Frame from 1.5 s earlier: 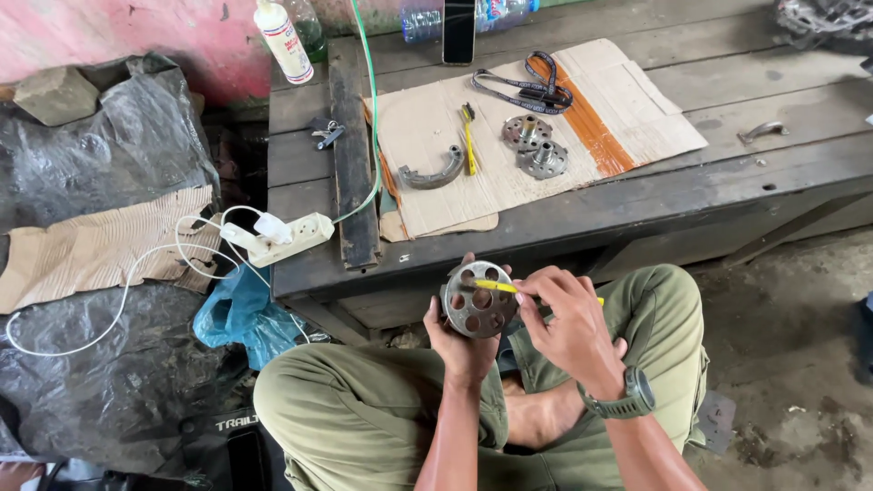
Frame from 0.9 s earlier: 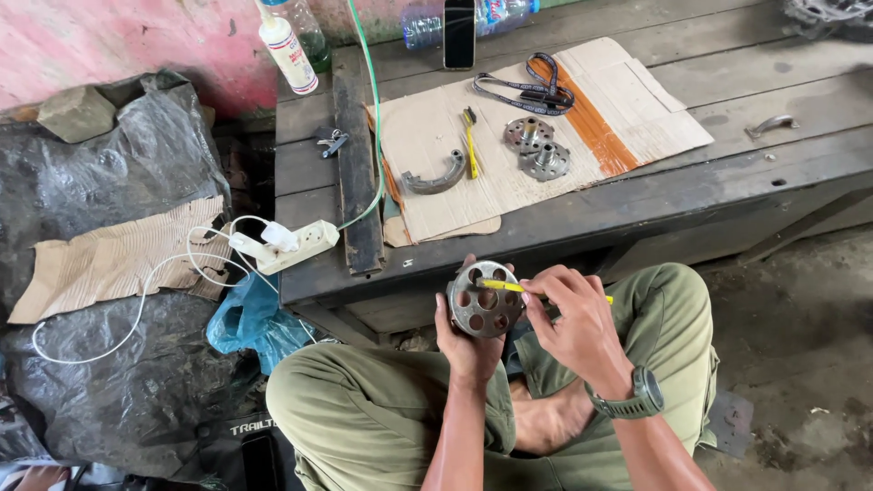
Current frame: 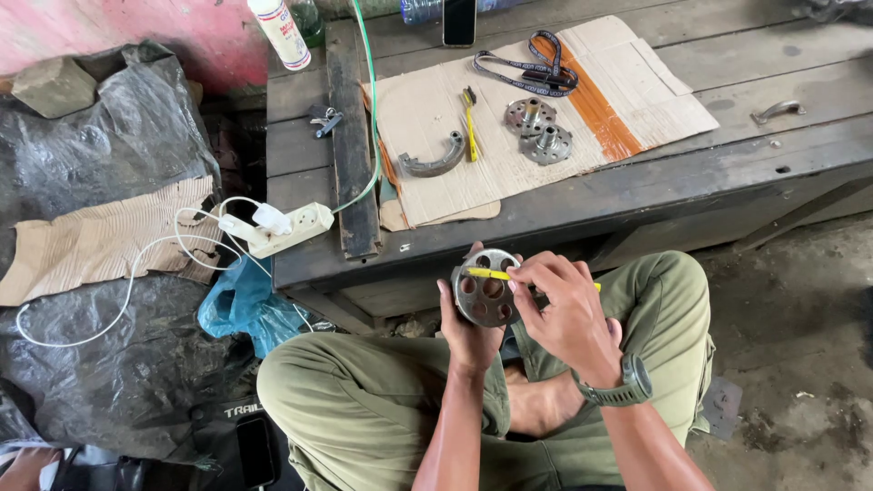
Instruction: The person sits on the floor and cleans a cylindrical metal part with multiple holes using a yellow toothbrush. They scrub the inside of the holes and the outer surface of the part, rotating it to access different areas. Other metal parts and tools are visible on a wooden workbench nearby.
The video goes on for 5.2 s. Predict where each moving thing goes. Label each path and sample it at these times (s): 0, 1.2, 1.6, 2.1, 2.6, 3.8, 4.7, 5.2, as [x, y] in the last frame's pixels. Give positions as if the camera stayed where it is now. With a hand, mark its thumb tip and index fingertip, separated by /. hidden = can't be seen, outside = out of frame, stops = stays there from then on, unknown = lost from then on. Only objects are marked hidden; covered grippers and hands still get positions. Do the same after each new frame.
left hand: [436, 282]/[474, 245] [445, 284]/[476, 245] [447, 283]/[478, 243] [448, 281]/[481, 245] [452, 282]/[481, 251] [448, 284]/[477, 248] [454, 279]/[489, 247] [457, 279]/[490, 249]

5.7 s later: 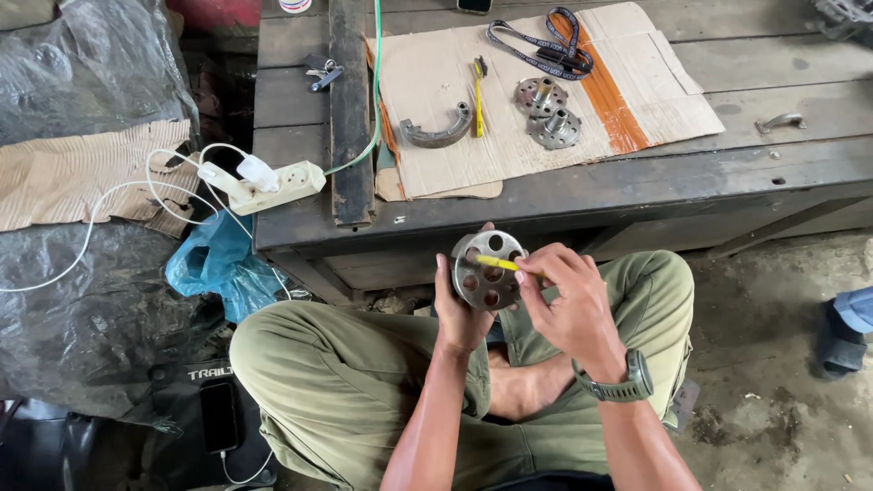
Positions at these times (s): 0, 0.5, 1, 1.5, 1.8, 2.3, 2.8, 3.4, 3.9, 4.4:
round metal drum with holes: [490, 270] [485, 271] [485, 269] [488, 272] [489, 272] [487, 268] [489, 271] [488, 268] [481, 267] [468, 267]
yellow toothbrush: [516, 266] [517, 267] [522, 265] [500, 274] [501, 276] [514, 267] [517, 280] [504, 283] [511, 274] [497, 297]
left hand: [434, 245]/[482, 227] [429, 240]/[475, 227] [439, 243]/[481, 224] [438, 251]/[490, 240] [444, 254]/[491, 248] [439, 237]/[494, 246] [442, 251]/[480, 262] [439, 250]/[478, 258] [434, 241]/[479, 252] [425, 240]/[464, 259]
right hand: [525, 276]/[517, 271] [527, 279]/[521, 275] [531, 275]/[527, 273] [507, 281]/[504, 282] [505, 285]/[505, 286] [519, 278]/[516, 276] [523, 290]/[524, 293] [512, 293]/[509, 295] [522, 284]/[517, 284] [499, 306]/[490, 297]

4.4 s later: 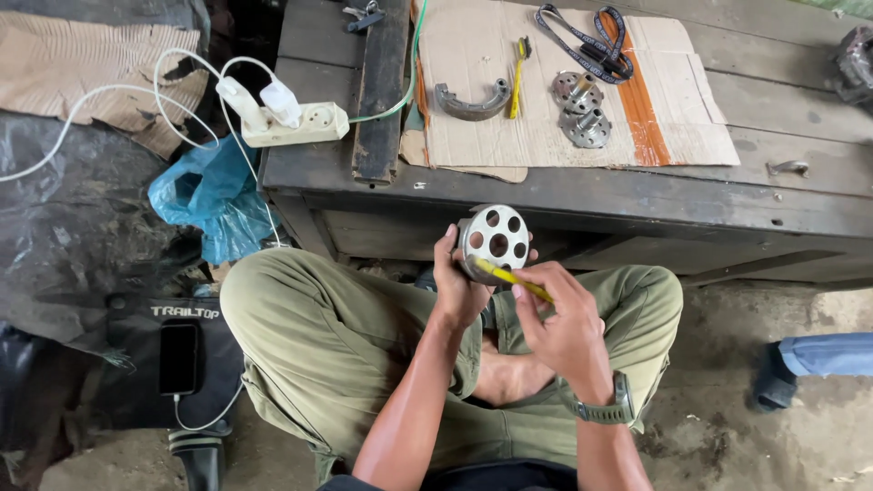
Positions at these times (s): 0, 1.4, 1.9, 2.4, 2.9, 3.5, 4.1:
round metal drum with holes: [495, 244] [506, 256] stops
yellow toothbrush: [517, 280] [533, 270] [531, 268] stops
left hand: [457, 208]/[491, 235] [470, 233]/[507, 208] [473, 234]/[518, 217] [470, 231]/[520, 218] [469, 240]/[520, 219] [474, 221]/[523, 216] [471, 218]/[518, 219]
right hand: [516, 289]/[510, 279] [536, 278]/[534, 275] [538, 278]/[533, 271] [536, 275]/[531, 268] [542, 276]/[539, 271] [540, 274]/[539, 272] [538, 270]/[536, 270]

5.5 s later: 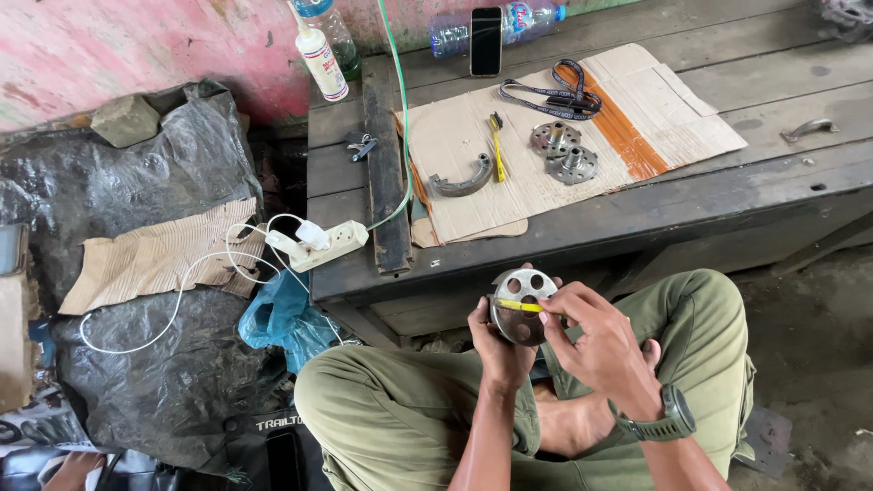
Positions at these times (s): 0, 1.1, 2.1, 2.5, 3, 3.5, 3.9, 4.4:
yellow toothbrush: [539, 308] [544, 308] [557, 302] [555, 304] [554, 302] [546, 303] [544, 307] [543, 317]
left hand: [484, 300]/[530, 269] [489, 300]/[535, 269] [495, 298]/[536, 263] [497, 299]/[538, 264] [493, 299]/[533, 263] [476, 272]/[526, 284] [473, 295]/[525, 262] [465, 293]/[517, 263]
right hand: [548, 315]/[543, 310] [557, 318]/[549, 307] [567, 313]/[562, 308] [564, 314]/[558, 308] [563, 309]/[560, 307] [552, 311]/[549, 309] [554, 314]/[552, 317] [551, 324]/[554, 330]

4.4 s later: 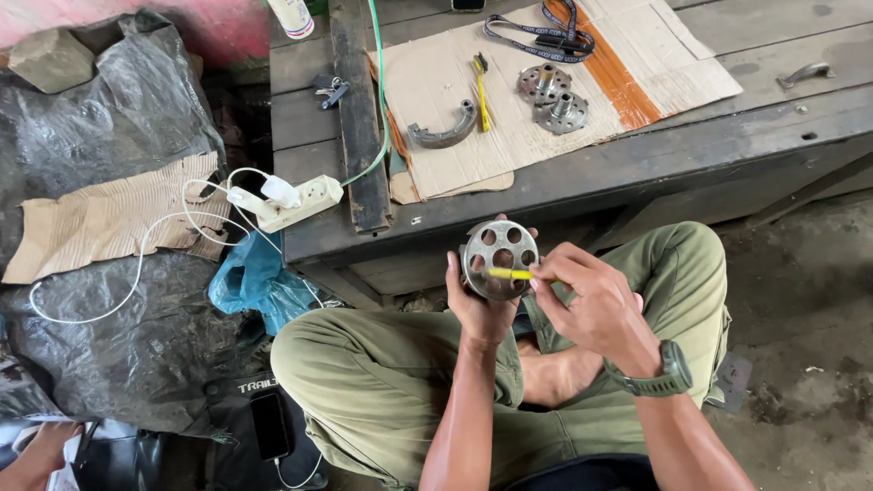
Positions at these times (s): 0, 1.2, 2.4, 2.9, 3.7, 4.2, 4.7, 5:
round metal drum with holes: [499, 259] [502, 265] [497, 265] [491, 263] [487, 262] [485, 261] [482, 260] [472, 257]
yellow toothbrush: [528, 276] [547, 246] [540, 251] [541, 266] [543, 260] [541, 260] [538, 273] [537, 278]
left hand: [447, 252]/[501, 219] [451, 255]/[505, 219] [447, 259]/[501, 224] [437, 259]/[493, 220] [433, 258]/[486, 220] [433, 257]/[484, 219] [429, 255]/[474, 215] [419, 254]/[460, 214]
right hand: [536, 283]/[539, 288] [556, 256]/[553, 259] [547, 261]/[548, 264] [550, 276]/[548, 277] [552, 272]/[551, 273] [547, 271]/[545, 270] [545, 283]/[544, 282] [545, 288]/[543, 286]

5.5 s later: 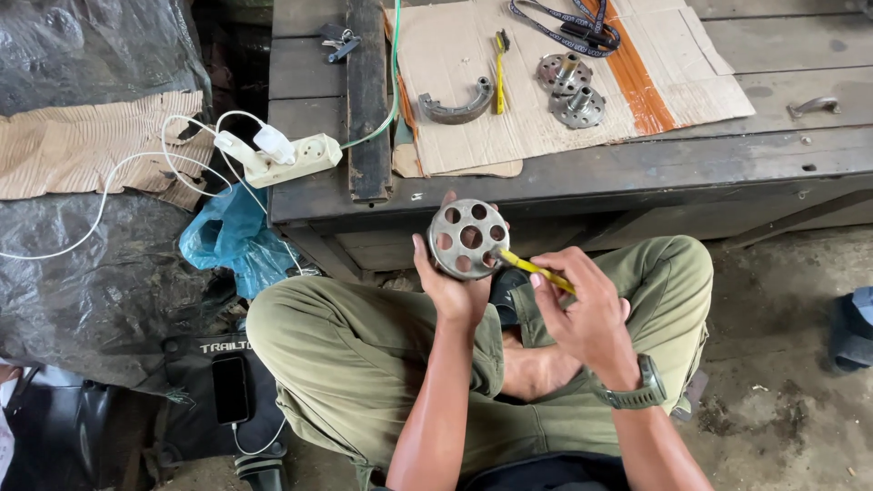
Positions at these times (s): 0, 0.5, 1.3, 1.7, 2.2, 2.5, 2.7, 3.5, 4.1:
round metal drum with holes: [469, 239] [472, 242] [462, 243] [427, 238] [435, 242] [441, 242] [445, 243] [453, 247] [458, 247]
yellow toothbrush: [535, 270] [510, 276] [502, 275] [530, 264] [511, 268] [514, 266] [505, 276] [520, 261] [522, 254]
left hand: [410, 232]/[450, 194] [420, 230]/[446, 193] [412, 250]/[428, 197] [372, 252]/[389, 197] [360, 240]/[406, 226] [382, 241]/[411, 193] [387, 247]/[415, 194] [396, 251]/[437, 193] [405, 252]/[448, 194]
right hand: [537, 277]/[531, 266] [516, 285]/[513, 282] [506, 284]/[500, 281] [534, 275]/[534, 275] [517, 275]/[520, 275] [518, 270]/[521, 272] [508, 282]/[515, 283] [526, 269]/[530, 272] [529, 260]/[534, 267]

